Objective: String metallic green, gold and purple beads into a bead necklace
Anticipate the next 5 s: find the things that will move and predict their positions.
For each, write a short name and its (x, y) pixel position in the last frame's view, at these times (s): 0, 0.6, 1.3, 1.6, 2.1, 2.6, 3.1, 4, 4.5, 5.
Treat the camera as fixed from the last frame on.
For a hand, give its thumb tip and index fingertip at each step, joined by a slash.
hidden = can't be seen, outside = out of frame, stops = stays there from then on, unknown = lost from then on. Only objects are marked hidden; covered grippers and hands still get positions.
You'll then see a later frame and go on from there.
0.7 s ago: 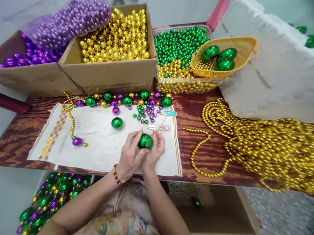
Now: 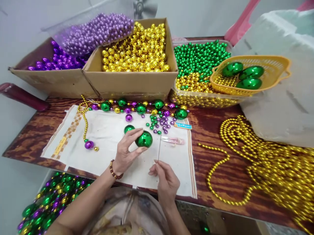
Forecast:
large green metallic bead: (144, 139) (129, 125) (135, 129) (140, 138) (142, 144) (142, 141) (142, 142) (142, 134) (143, 135) (140, 135)
long thin beading needle: (159, 149) (143, 152) (145, 152) (147, 156) (146, 158) (146, 160) hidden hidden (146, 152) (147, 153)
left hand: (145, 147)/(144, 131) (128, 126)/(129, 115) (133, 130)/(136, 119) (138, 145)/(139, 127) (141, 160)/(144, 133) (139, 151)/(141, 130) (148, 159)/(142, 130) (144, 146)/(139, 124) (143, 144)/(145, 122) (145, 143)/(142, 125)
right hand: (158, 164)/(154, 162) (147, 171)/(143, 169) (147, 168)/(143, 165) (147, 163)/(142, 162) (147, 166)/(143, 165) (148, 163)/(143, 162) (149, 158)/(143, 158) (146, 152)/(141, 154) (147, 155)/(142, 155) (148, 156)/(143, 158)

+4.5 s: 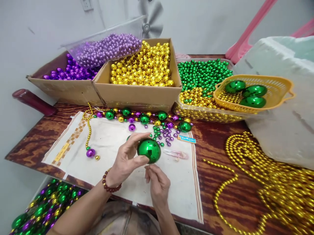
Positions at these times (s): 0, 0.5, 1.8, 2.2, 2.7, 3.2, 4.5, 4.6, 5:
large green metallic bead: (149, 151) (146, 150) (150, 153) (144, 146) (148, 154) (147, 153) (139, 134) (139, 134) (142, 137)
long thin beading needle: (149, 165) (149, 166) hidden (146, 165) hidden hidden (143, 162) stops
left hand: (147, 159)/(149, 135) (148, 158)/(146, 138) (142, 157)/(146, 138) (142, 152)/(142, 133) (151, 167)/(146, 142) (153, 165)/(145, 142) (137, 136)/(138, 124) (137, 136)/(138, 124) (142, 140)/(142, 125)
right hand: (149, 168)/(144, 168) (150, 170)/(145, 171) (148, 170)/(143, 170) (148, 178)/(143, 176) (148, 175)/(142, 172) (147, 172)/(140, 171) (146, 182)/(140, 180) (146, 182)/(140, 180) (145, 179)/(140, 177)

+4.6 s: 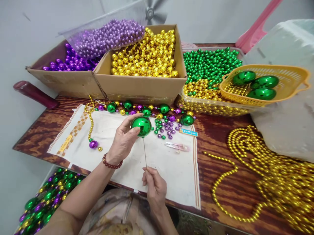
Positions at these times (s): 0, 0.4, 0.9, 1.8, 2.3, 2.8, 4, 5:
large green metallic bead: (141, 126) (144, 130) (147, 141) (143, 123) stops
large green metallic bead: (244, 78) (244, 78) (244, 78) (244, 78) (254, 76) (236, 101) (161, 159) (136, 125)
long thin beading needle: (145, 153) (146, 153) (147, 158) (172, 151) (175, 153) (179, 155) (207, 145) (143, 153)
left hand: (140, 127)/(141, 115) (144, 131)/(145, 117) (150, 150)/(148, 128) (155, 124)/(159, 116) (251, 82)/(267, 68) (256, 100)/(250, 89) (164, 172)/(160, 153) (131, 127)/(133, 115)
right hand: (148, 172)/(142, 170) (147, 169)/(142, 167) (147, 163)/(141, 162) (174, 170)/(166, 162) unknown

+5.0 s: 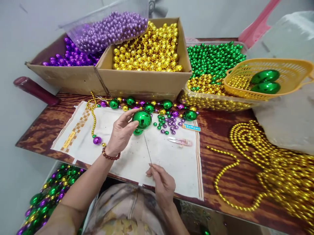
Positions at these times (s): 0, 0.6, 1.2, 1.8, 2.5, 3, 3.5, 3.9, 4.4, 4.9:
large green metallic bead: (142, 119) (144, 122) (159, 139) (157, 133) (157, 131) (153, 128) (154, 133) (153, 134) (147, 131) (153, 133)
long thin beading needle: (148, 148) (148, 148) (150, 149) (152, 151) (150, 151) (149, 151) (150, 151) (151, 152) (148, 150) (154, 150)
left hand: (138, 122)/(139, 110) (141, 124)/(142, 112) (156, 151)/(156, 129) (153, 143)/(153, 123) (155, 143)/(154, 120) (155, 137)/(151, 117) (159, 145)/(152, 122) (148, 140)/(154, 122) (150, 136)/(146, 123) (152, 144)/(154, 120)
right hand: (153, 169)/(148, 166) (152, 167)/(148, 165) (154, 162)/(149, 159) (151, 157)/(146, 154) (151, 155)/(146, 151) (150, 160)/(144, 158) (151, 159)/(144, 156) (153, 157)/(148, 156) (151, 158)/(146, 157) (155, 156)/(150, 154)

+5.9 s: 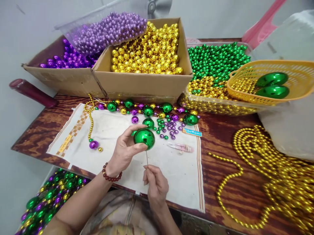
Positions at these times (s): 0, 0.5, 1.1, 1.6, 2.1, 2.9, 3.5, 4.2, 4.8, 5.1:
large green metallic bead: (148, 123) (148, 123) (148, 123) (148, 123) (148, 123) (150, 124) (161, 158) (154, 151) (142, 127) (142, 128)
large green metallic bead: (144, 138) (145, 147) (143, 147) (141, 145) (146, 150) (131, 127) stops
long thin beading needle: (147, 159) (147, 161) (147, 163) (148, 164) (153, 158) (159, 149) (179, 123) (176, 125) (148, 155) (147, 154)
left hand: (146, 144)/(144, 127) (152, 164)/(147, 134) (142, 157)/(143, 135) (143, 158)/(141, 131) (147, 166)/(147, 137) (152, 129)/(151, 118) (155, 162)/(161, 146) (154, 160)/(156, 145) (139, 128)/(141, 117) (140, 128)/(141, 118)
right hand: (148, 169)/(142, 168) (149, 166)/(142, 165) (149, 167)/(143, 167) (150, 172)/(145, 171) (150, 168)/(144, 169) (161, 166)/(156, 166) (171, 144)/(166, 143) (167, 147)/(163, 142) (152, 176)/(146, 171) (151, 174)/(145, 170)

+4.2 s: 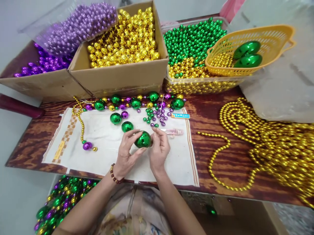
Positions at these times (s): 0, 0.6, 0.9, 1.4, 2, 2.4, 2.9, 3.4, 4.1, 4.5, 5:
large green metallic bead: (142, 140) (124, 118) (124, 119) (131, 125) (134, 131) (133, 135) (128, 128) (126, 129) (125, 129) (126, 128) (126, 133)
long thin beading needle: (161, 111) (140, 145) (139, 144) (142, 145) (144, 149) (142, 148) (140, 146) hidden hidden (140, 146) (137, 143)
left hand: (144, 148)/(143, 133) (121, 119)/(123, 109) (121, 120)/(123, 110) (129, 128)/(129, 115) (135, 141)/(132, 120) (135, 149)/(132, 122) (129, 137)/(126, 115) (132, 142)/(126, 115) (138, 140)/(127, 114) (132, 136)/(127, 115) (141, 144)/(129, 118)
right hand: (155, 133)/(152, 130) (146, 163)/(140, 161) (145, 162)/(139, 159) (143, 156)/(139, 154) (144, 155)/(139, 152) (144, 154)/(138, 153) (141, 154)/(135, 151) (139, 152)/(132, 151) (136, 151)/(130, 149) (141, 153)/(135, 153) (144, 151)/(138, 151)

